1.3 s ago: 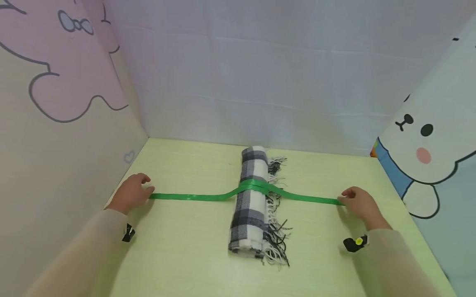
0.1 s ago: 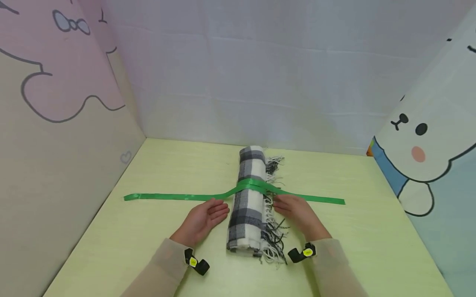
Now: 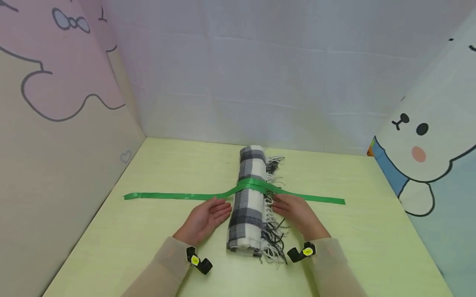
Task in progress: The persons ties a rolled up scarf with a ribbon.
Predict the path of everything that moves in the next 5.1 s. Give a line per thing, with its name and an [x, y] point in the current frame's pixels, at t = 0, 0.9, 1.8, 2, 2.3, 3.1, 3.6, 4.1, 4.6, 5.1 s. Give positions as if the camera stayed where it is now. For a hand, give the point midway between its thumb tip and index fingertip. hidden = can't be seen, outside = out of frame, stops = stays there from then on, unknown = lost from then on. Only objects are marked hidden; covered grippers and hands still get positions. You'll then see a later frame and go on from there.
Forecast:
left hand: [219, 199] [215, 185] [213, 183] [214, 182] [208, 178] [194, 174] [200, 170] [226, 170] [244, 171] [256, 173]
right hand: [276, 194] [288, 185] [288, 176] [287, 176] [291, 173] [297, 173] [291, 172] [282, 169] [271, 166] [258, 169]

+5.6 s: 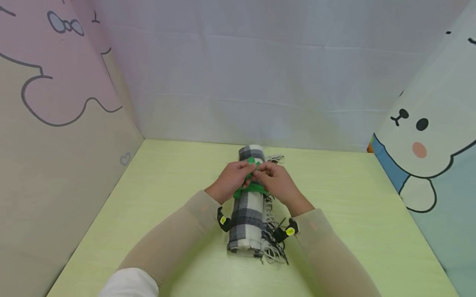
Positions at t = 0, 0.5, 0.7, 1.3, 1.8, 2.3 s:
left hand: [254, 171] [252, 170] [252, 170] [252, 156] [255, 164] [256, 165]

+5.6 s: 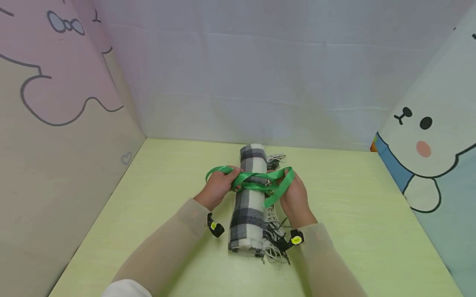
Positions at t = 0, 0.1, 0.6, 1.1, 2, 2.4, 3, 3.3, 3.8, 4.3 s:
left hand: [241, 170] [240, 172] [229, 173] [215, 174] [197, 178] [192, 179] [179, 179] [169, 178] [160, 177] [154, 179]
right hand: [282, 169] [283, 171] [290, 175] [299, 175] [320, 177] [331, 179] [341, 183] [345, 182] [351, 183] [359, 186]

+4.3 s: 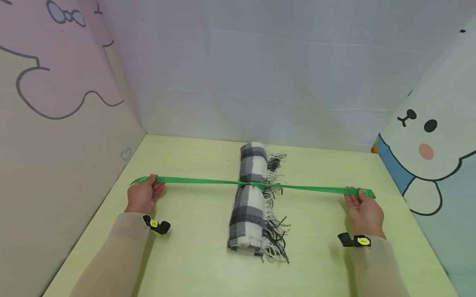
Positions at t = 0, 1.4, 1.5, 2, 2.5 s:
left hand: [154, 175] [147, 173] [145, 173] [179, 174] [194, 191]
right hand: [359, 188] [370, 191] [373, 192] [336, 188] [313, 204]

